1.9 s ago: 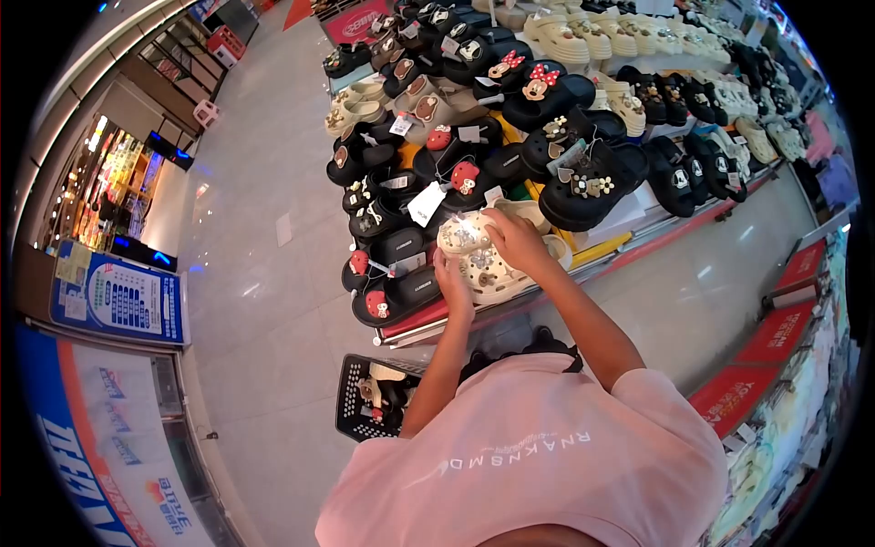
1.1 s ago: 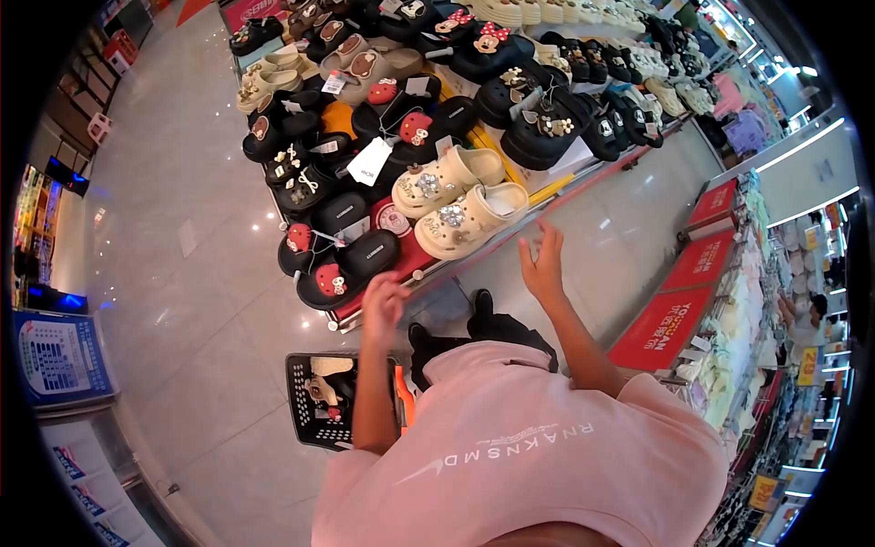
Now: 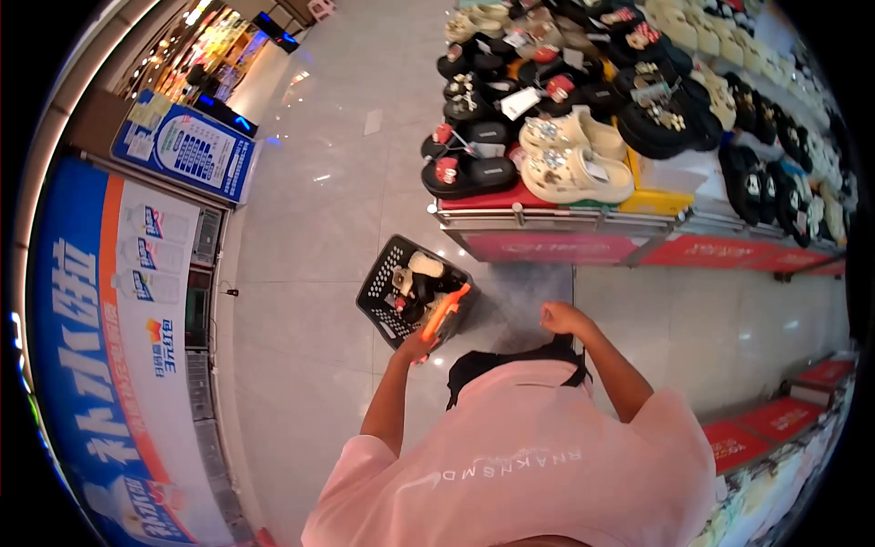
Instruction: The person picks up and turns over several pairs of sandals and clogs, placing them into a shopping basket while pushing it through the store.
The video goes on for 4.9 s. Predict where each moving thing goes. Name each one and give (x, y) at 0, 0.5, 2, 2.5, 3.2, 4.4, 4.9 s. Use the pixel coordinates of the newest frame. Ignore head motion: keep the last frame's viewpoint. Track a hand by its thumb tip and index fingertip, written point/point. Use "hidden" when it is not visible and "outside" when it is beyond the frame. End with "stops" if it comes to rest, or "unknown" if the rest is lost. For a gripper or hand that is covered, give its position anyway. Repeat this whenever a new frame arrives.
black shopping basket with orange handle: (413, 291) (399, 297) (356, 208) (362, 163) (384, 119) (402, 64) (410, 61)
left hand: (441, 342)/(434, 337) (422, 334)/(416, 334) (320, 253)/(323, 250) (321, 195)/(325, 193) (343, 140)/(346, 141) (371, 66)/(373, 68) (377, 62)/(376, 64)
right hand: (540, 326)/(544, 317) (433, 318)/(427, 313) (331, 250)/(341, 248) (330, 195)/(339, 195) (352, 138)/(360, 139) (380, 67)/(385, 68) (384, 61)/(387, 61)

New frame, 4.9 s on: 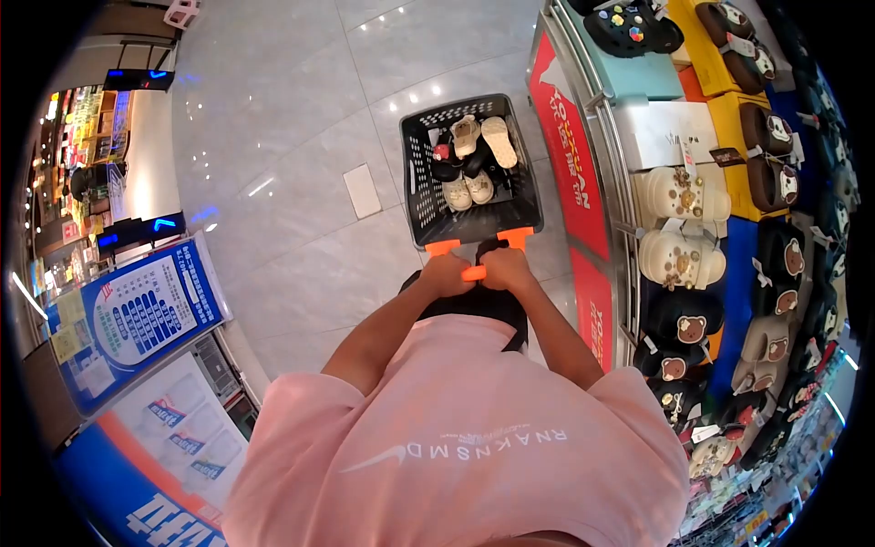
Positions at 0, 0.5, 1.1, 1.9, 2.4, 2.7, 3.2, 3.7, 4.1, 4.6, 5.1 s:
black shopping basket with orange handle: (469, 171) (466, 166) (477, 204) stops
tan sandal with white satin bow: (465, 137) (465, 137) (466, 146) (438, 157) (407, 112) (361, 128) (327, 118) (410, 137) (467, 178) (582, 162) (594, 168)
tan sandal with white satin bow: (499, 142) (499, 142) (499, 142) (486, 139) (433, 102) (371, 130) (349, 126) (438, 177) (555, 181) (652, 225) (684, 237)
left hand: (472, 281)/(462, 276) (481, 278)/(481, 269) (452, 148)/(449, 158) (412, 164)/(419, 159) (354, 144)/(365, 115) (283, 182)/(323, 147) (297, 199)/(299, 159) (342, 200)/(352, 161) (426, 222)/(436, 175) (574, 209)/(591, 169) (615, 254)/(615, 208)
right hand: (488, 278)/(490, 271) (474, 238)/(471, 221) (491, 159)/(503, 169) (482, 154)/(497, 148) (396, 151)/(376, 137) (297, 213)/(261, 214) (285, 212)/(326, 146) (364, 246)/(412, 185) (453, 277)/(502, 221) (610, 273)/(631, 242) (645, 295)/(668, 275)

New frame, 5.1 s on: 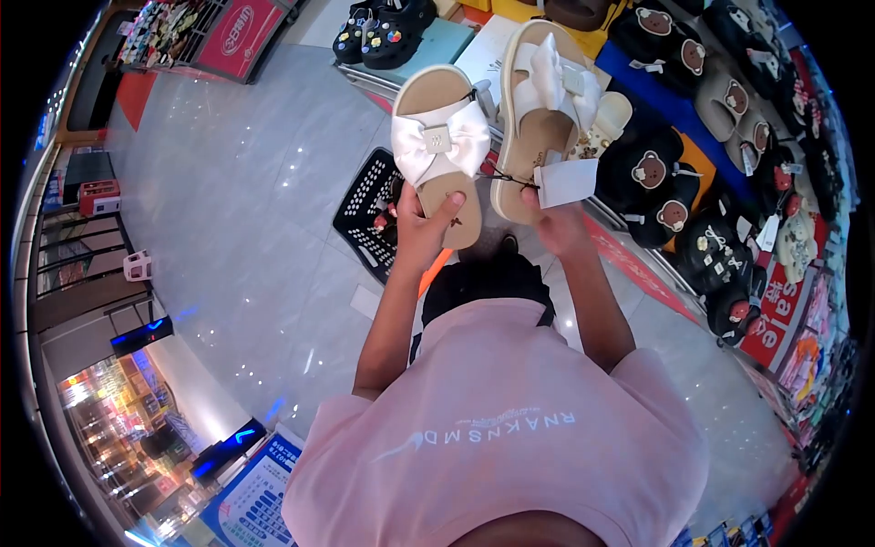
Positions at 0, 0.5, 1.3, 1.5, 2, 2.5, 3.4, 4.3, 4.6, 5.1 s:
black shopping basket with orange handle: (383, 216) (383, 216) (383, 216) (383, 216) (383, 216) (383, 216) (383, 216) (383, 216) (398, 195) (379, 194)
tan sandal with white satin bow: (440, 153) (436, 171) (401, 146) (404, 129) (397, 123) (425, 86) (428, 66) (445, 68) (446, 58) (446, 58)
tan sandal with white satin bow: (543, 120) (472, 100) (446, 130) (435, 106) (400, 53) (444, 35) (455, 94) (483, 88) (480, 70) (480, 70)
left hand: (459, 195)/(438, 168) (447, 187)/(443, 167) (397, 163)/(400, 150) (408, 149)/(402, 138) (438, 113)/(427, 104) (396, 17)/(341, 13) (416, 98)/(435, 101) (415, 160)/(414, 166) (415, 273)/(418, 286) (405, 268)/(407, 275)
right hand: (522, 193)/(536, 161) (483, 186)/(517, 135) (456, 170)/(467, 148) (448, 148)/(445, 132) (435, 58)/(422, 64) (482, 30)/(483, 36) (440, 26)/(453, 16) (468, 34)/(475, 26) (442, 7)/(441, 11) (432, 255)/(413, 238)

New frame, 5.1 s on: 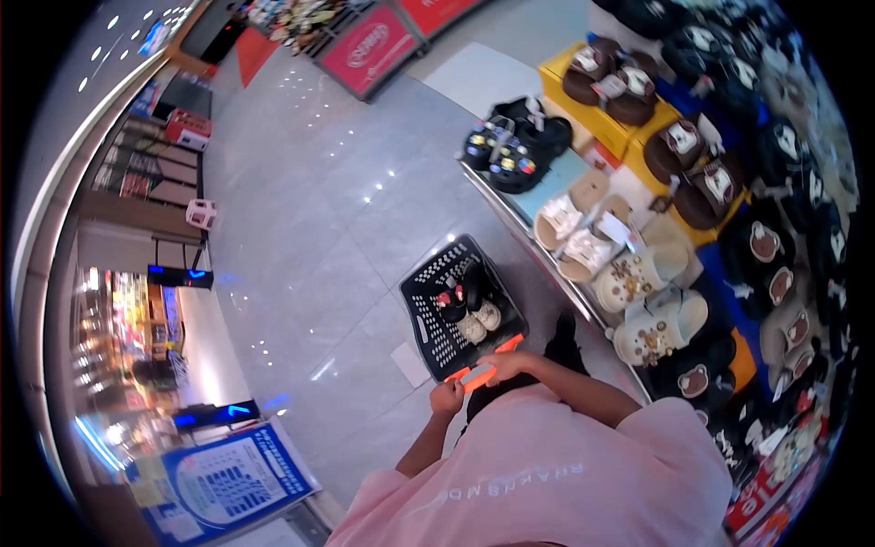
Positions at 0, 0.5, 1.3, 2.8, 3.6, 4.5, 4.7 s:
black shopping basket with orange handle: (461, 306) (437, 291) (410, 233) (413, 130) (446, 90) (491, 48) (507, 44)
left hand: (459, 381)/(458, 386) (434, 356)/(434, 359) (399, 278)/(401, 284) (365, 147)/(365, 152) (389, 94)/(387, 99) (442, 38)/(442, 43) (460, 28)/(458, 33)
right hand: (487, 389)/(477, 364) (471, 355)/(464, 338) (432, 280)/(433, 272) (380, 167)/(394, 168) (395, 106)/(406, 108) (439, 55)/(450, 59) (458, 49)/(473, 54)

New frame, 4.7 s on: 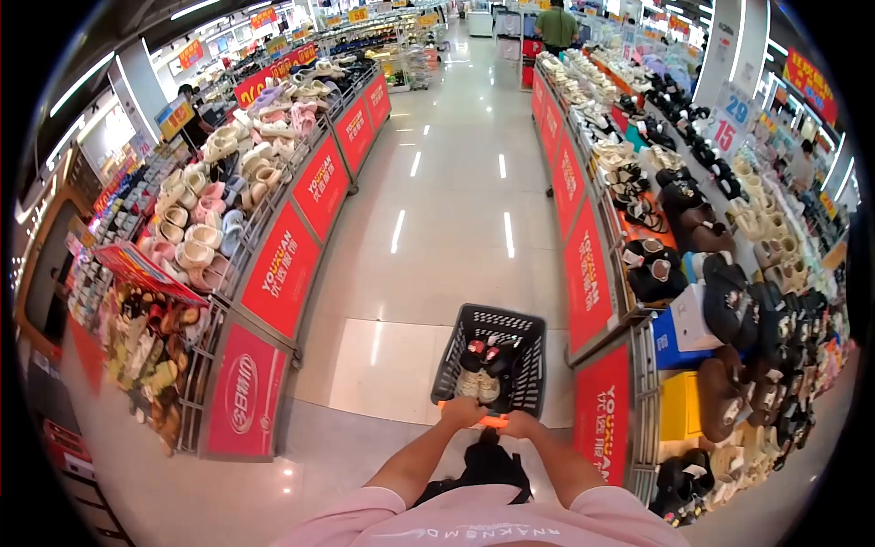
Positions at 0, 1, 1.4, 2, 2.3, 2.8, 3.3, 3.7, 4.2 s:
black shopping basket with orange handle: (491, 361) (489, 240) (495, 208) (511, 167) (506, 151) (511, 136) (517, 128) (517, 118) (510, 107)
left hand: (485, 409)/(474, 411) (501, 269)/(493, 277) (501, 236)/(494, 242) (504, 184)/(498, 188) (508, 164)/(503, 169) (514, 146)/(508, 152) (514, 136)/(509, 143) (514, 125)/(508, 130) (515, 114)/(510, 118)
right hand: (497, 436)/(504, 423) (508, 287)/(512, 286) (505, 247)/(512, 251) (510, 193)/(512, 196) (516, 173)/(519, 176) (519, 157)/(522, 160) (519, 143)/(520, 146) (517, 130)/(519, 133) (518, 119)/(520, 120)

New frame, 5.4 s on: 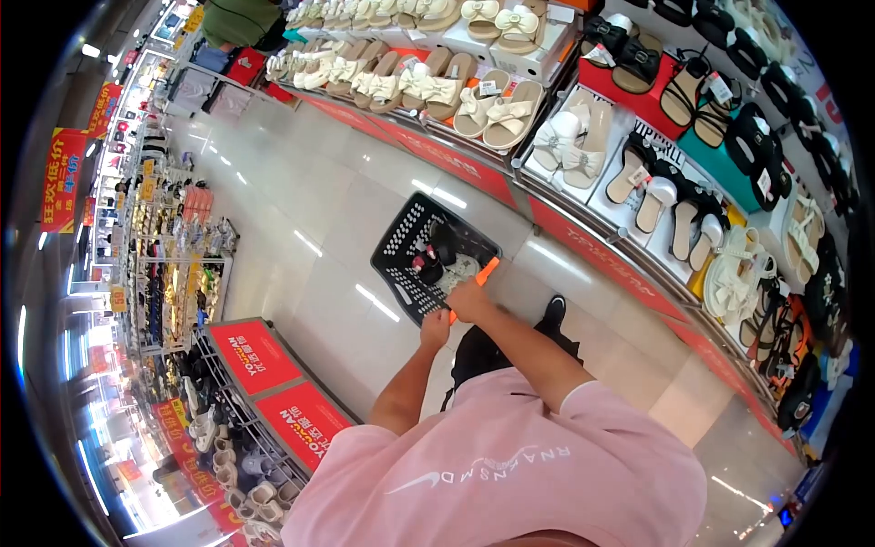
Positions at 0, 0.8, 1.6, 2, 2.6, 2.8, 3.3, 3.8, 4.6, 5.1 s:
black shopping basket with orange handle: (433, 260) (415, 248) (408, 245) stops
cream cross-strap sandal with price tag: (481, 104) (481, 104) (481, 104) (484, 117) (464, 116) (457, 148) (435, 206) (409, 202) (463, 152) (435, 128)
cream cross-strap sandal: (513, 115) (513, 115) (513, 115) (514, 113) (508, 117) (500, 137) (434, 182) (421, 191) (501, 130) (511, 108)
left hand: (445, 309)/(447, 318) (419, 290)/(421, 299) (489, 88)/(483, 74) (496, 83)/(483, 76) (470, 72)/(474, 79) (453, 102)/(467, 106) (410, 165)/(427, 152) (387, 155)/(406, 144) (446, 175)/(444, 146) (400, 127)/(394, 109)
right hand: (460, 309)/(461, 306) (509, 105)/(530, 112) (505, 102)/(539, 110) (516, 86)/(535, 99) (511, 79)/(508, 85) (500, 97)/(487, 105) (424, 136)/(415, 149) (415, 139)/(404, 150) (493, 112)/(506, 93) (526, 120)/(526, 90)

